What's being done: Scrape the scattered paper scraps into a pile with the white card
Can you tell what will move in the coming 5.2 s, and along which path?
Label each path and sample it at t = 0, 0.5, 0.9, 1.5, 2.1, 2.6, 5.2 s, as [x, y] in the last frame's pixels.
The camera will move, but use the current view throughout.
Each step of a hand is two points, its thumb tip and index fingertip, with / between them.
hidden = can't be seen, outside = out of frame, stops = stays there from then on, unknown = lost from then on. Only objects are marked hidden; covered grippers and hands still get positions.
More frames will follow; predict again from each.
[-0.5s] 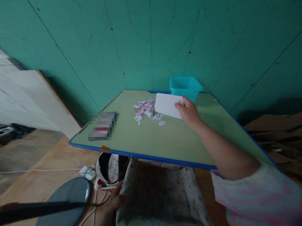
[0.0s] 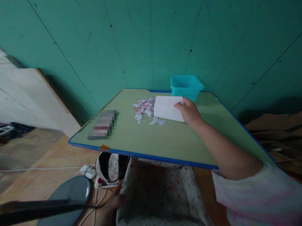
white card: [168, 108] [165, 110] [164, 111] [159, 112] [157, 110] [159, 109] [166, 112]
pile of paper scraps: [146, 109] [144, 109] [144, 109] [141, 109] [140, 109] [139, 109] [144, 108]
left hand: [125, 197]/[123, 173] [125, 199]/[123, 185] [126, 198]/[124, 184] [126, 197]/[122, 185] [127, 197]/[123, 184] [126, 198]/[124, 183] unknown
right hand: [176, 104]/[174, 105] [173, 107]/[170, 105] [171, 107]/[169, 106] [166, 110]/[164, 108] [163, 108]/[162, 107] [165, 106]/[164, 105] [173, 104]/[172, 106]

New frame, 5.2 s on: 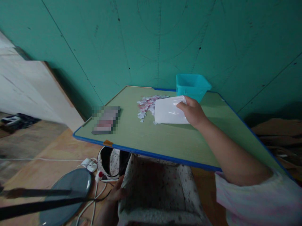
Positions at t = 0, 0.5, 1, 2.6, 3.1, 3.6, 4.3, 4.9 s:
white card: [171, 111] [170, 113] [168, 113] [185, 107] [175, 109] [181, 110] [179, 107] [178, 110]
pile of paper scraps: [149, 105] [149, 104] [147, 104] [155, 105] [151, 106] stops
right hand: [179, 103]/[178, 105] [178, 104]/[176, 105] [175, 106]/[172, 105] [191, 99]/[190, 101] [183, 101]/[181, 101] [187, 101]/[185, 103] [186, 101]/[184, 101] [183, 104]/[181, 103]

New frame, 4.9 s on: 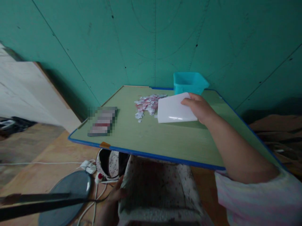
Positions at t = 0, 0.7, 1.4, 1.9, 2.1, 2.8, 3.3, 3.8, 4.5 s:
white card: [176, 109] [160, 118] [156, 119] [146, 126] [148, 135] [164, 115] [156, 130] [152, 134] [151, 138]
left hand: [124, 193]/[127, 173] [124, 193]/[128, 175] [126, 190]/[125, 176] [126, 190]/[121, 178] [125, 192]/[123, 172] [126, 192]/[124, 171] [125, 194]/[127, 174] [126, 192]/[125, 173] [124, 191]/[124, 173]
right hand: [180, 102]/[178, 101] [169, 117]/[167, 115] [164, 119]/[162, 116] [159, 124]/[156, 123] [162, 130]/[156, 131] [173, 117]/[172, 115] [165, 132]/[164, 128] [162, 135]/[160, 132] [161, 139]/[159, 135]

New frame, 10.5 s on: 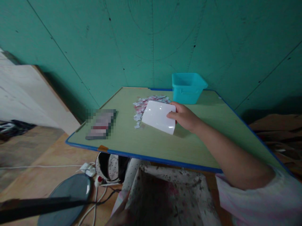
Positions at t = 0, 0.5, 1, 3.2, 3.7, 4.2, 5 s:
white card: [159, 117] [161, 118] [157, 124] [146, 141] [166, 109] [167, 114] [165, 125]
floral fabric basket: [169, 198] [162, 196] [155, 193] [151, 186] stops
pile of paper scraps: [146, 102] [148, 102] [151, 107] stops
right hand: [167, 115]/[166, 113] [170, 114]/[167, 110] [166, 120]/[163, 115] [158, 141]/[156, 135] [174, 104]/[173, 102] [173, 107]/[171, 105] [170, 113]/[169, 111]

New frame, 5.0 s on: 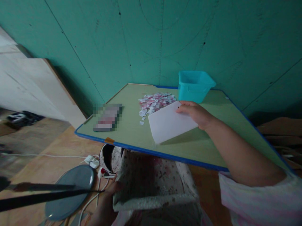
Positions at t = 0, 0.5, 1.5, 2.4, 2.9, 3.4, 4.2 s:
white card: [171, 122] [168, 122] [165, 112] [156, 127] [153, 135] [152, 131] [152, 135]
left hand: [126, 185]/[126, 173] [122, 175]/[124, 172] [120, 172]/[126, 170] [122, 186]/[123, 168] [125, 185]/[124, 171] stops
right hand: [176, 110]/[175, 108] [173, 112]/[170, 110] [173, 111]/[172, 107] [168, 127]/[164, 122] [165, 135]/[164, 130] stops

